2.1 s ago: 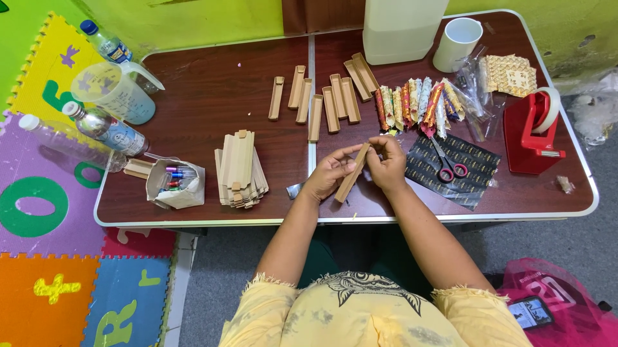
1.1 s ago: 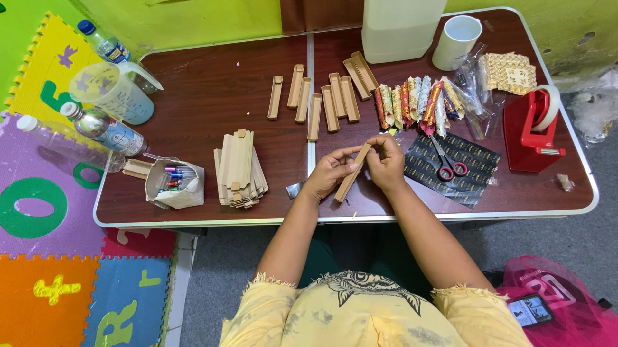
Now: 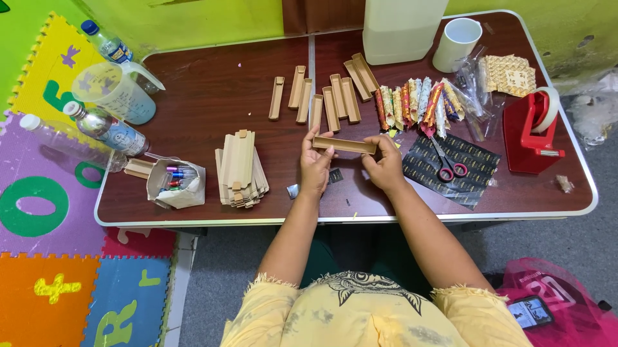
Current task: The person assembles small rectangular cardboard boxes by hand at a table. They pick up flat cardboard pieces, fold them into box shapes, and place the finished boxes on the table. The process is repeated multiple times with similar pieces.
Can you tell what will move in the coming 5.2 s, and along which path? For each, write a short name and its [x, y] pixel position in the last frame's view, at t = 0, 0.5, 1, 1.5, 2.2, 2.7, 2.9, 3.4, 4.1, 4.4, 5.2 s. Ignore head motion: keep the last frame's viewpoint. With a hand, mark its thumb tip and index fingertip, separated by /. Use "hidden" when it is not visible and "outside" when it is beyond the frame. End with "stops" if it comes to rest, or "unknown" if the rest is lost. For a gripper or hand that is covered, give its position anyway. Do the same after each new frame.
brown cardboard box: [344, 146] [340, 135] [285, 136] stops
brown cardboard box: [240, 158] [240, 158] [240, 158] [240, 158] [234, 159] [339, 162] [343, 164] [348, 148] [365, 176] [350, 158] [332, 154]
left hand: [333, 147]/[317, 126] [330, 144]/[315, 135] [289, 145]/[273, 147] [304, 146]/[272, 139] [269, 167]/[249, 158] [326, 175]/[334, 183] [331, 174]/[334, 186] [344, 151]/[337, 143] [359, 172]/[363, 162] [343, 160]/[342, 151] [330, 154]/[323, 150]
right hand: [365, 154]/[364, 140] [372, 148]/[386, 124] [369, 149]/[378, 129] [367, 149]/[374, 131] [362, 153]/[361, 145] [375, 143]/[361, 138] [357, 163]/[358, 141] [367, 151]/[372, 133] [371, 141]/[373, 139] [359, 151]/[368, 138] [349, 167]/[348, 144]

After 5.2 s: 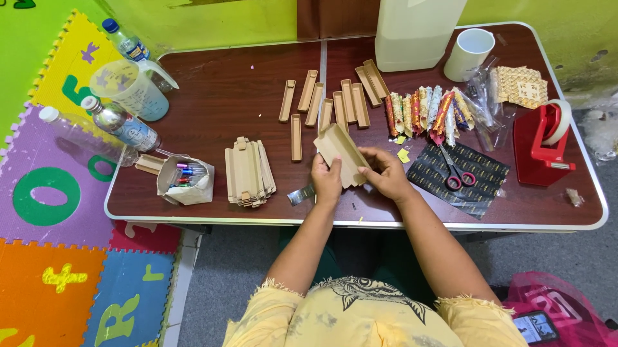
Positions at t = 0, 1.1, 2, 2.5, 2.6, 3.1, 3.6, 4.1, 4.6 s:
brown cardboard box: [341, 155] [358, 159] [355, 165] [350, 168] [349, 170] [350, 169] [363, 183] [362, 180] [368, 181]
left hand: [339, 156]/[332, 152] [352, 158]/[354, 150] [349, 157]/[350, 162] [343, 152]/[343, 163] [339, 151]/[340, 163] [347, 153]/[347, 156] [368, 166]/[364, 171] [365, 164]/[363, 169] [374, 171]/[370, 171]
right hand: [358, 169]/[357, 146] [361, 162]/[366, 149] [358, 165]/[361, 161] [353, 173]/[354, 166] [351, 174]/[352, 168] [353, 174]/[353, 168] [372, 152]/[369, 151] [379, 148]/[372, 150] [379, 149]/[377, 151]

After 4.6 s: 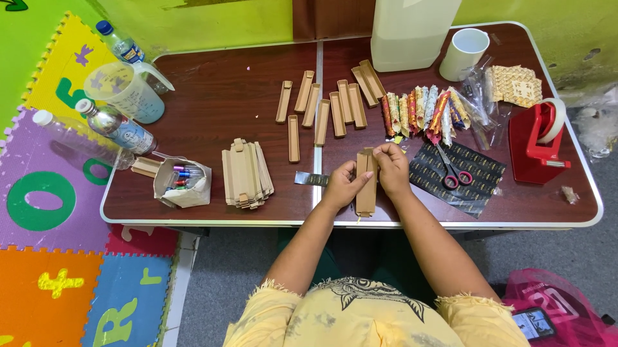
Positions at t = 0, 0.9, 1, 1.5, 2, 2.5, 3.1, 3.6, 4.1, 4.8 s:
brown cardboard box: [366, 181] [352, 167] [352, 166] [348, 165] [345, 168] [345, 168] [344, 169] [340, 165] [339, 166] [339, 159]
left hand: [372, 172]/[368, 171] [355, 158]/[350, 159] [355, 158]/[350, 158] [344, 153]/[343, 158] [331, 153]/[335, 160] [338, 152]/[337, 159] [335, 154]/[335, 158] [331, 154]/[330, 157] [328, 157]/[329, 159] [325, 150]/[326, 149]
right hand: [377, 149]/[375, 151] [354, 168]/[356, 160] [355, 168]/[357, 160] [352, 172]/[351, 159] [351, 175]/[348, 162] [350, 175]/[348, 162] [349, 176]/[347, 163] [345, 179]/[342, 163] stops

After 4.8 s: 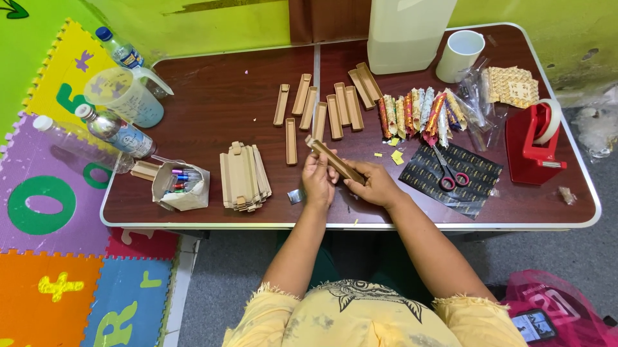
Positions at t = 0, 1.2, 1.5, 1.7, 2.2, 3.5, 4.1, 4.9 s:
brown cardboard box: [336, 161] [325, 153] [324, 153] [324, 152] [324, 152] [343, 156] [364, 171] [365, 172]
left hand: [322, 152]/[324, 151] [318, 151]/[321, 149] [318, 151]/[319, 150] [334, 153]/[328, 151] [332, 153]/[325, 153] [346, 160]/[342, 149] [363, 179]/[361, 146] [363, 180]/[364, 148]
right hand: [341, 183]/[338, 164] [352, 169]/[349, 162] [355, 167]/[354, 160] [354, 167]/[354, 161] [349, 172]/[350, 158] [356, 163]/[357, 146] [369, 155]/[373, 139] [370, 154]/[385, 127]

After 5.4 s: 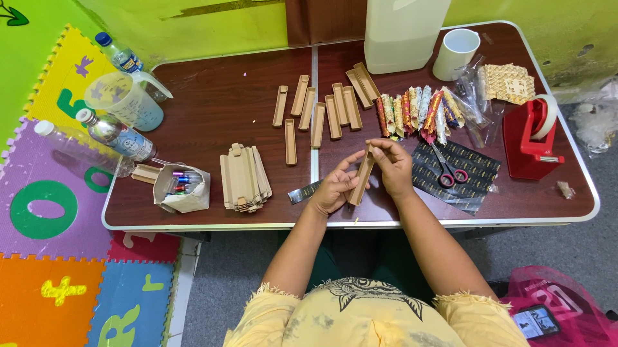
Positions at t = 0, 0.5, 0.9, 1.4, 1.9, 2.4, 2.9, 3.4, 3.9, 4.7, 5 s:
brown cardboard box: [362, 175] [359, 177] [361, 175] [360, 169] [358, 172] [352, 172] [358, 151] [284, 137] [292, 137] stops
brown cardboard box blank: [240, 174] [240, 174] [240, 174] [240, 174] [240, 174] [240, 174] [240, 174] [240, 174] [240, 174] [235, 164] [216, 155]
left hand: [361, 178]/[363, 151] [361, 180]/[363, 153] [363, 181]/[364, 153] [359, 174]/[358, 147] [354, 176]/[361, 151] [345, 173]/[361, 153] [342, 165]/[343, 151] [284, 152]/[278, 147] [303, 154]/[284, 147] [244, 176]/[242, 175] [224, 170]/[220, 167]
right hand: [374, 149]/[372, 141] [372, 151]/[373, 144] [376, 150]/[377, 141] [371, 151]/[373, 139] [378, 146]/[377, 135] [375, 148]/[371, 140] [387, 136]/[386, 132] [366, 148]/[366, 143] [356, 156]/[357, 154] stops

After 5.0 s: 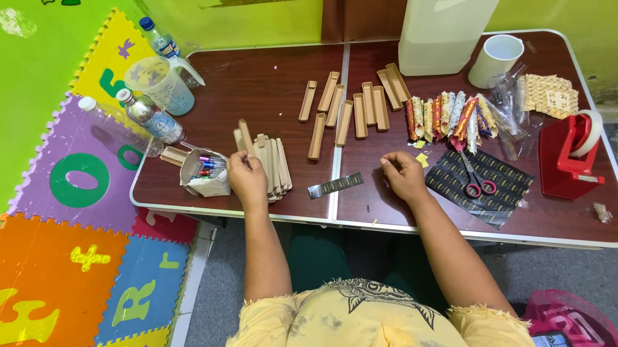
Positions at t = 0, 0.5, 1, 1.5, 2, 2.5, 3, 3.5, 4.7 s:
brown cardboard box blank: [244, 143] [362, 154] [378, 156] [375, 159] [367, 165] [369, 170] [367, 172] [370, 176] [373, 179]
left hand: [250, 159]/[247, 155] [341, 167]/[346, 165] [357, 160]/[365, 147] [357, 159]/[359, 145] [362, 161]/[362, 154] [365, 164]/[365, 158] [354, 160]/[350, 148] [342, 163]/[345, 146] [346, 163]/[348, 150]
right hand: [384, 159]/[383, 159] [406, 149]/[391, 145] [390, 157]/[393, 151] [390, 157]/[391, 153] [377, 165]/[375, 162] [372, 171]/[371, 162] [370, 173]/[374, 159] [373, 179]/[374, 163] [378, 180]/[375, 165]

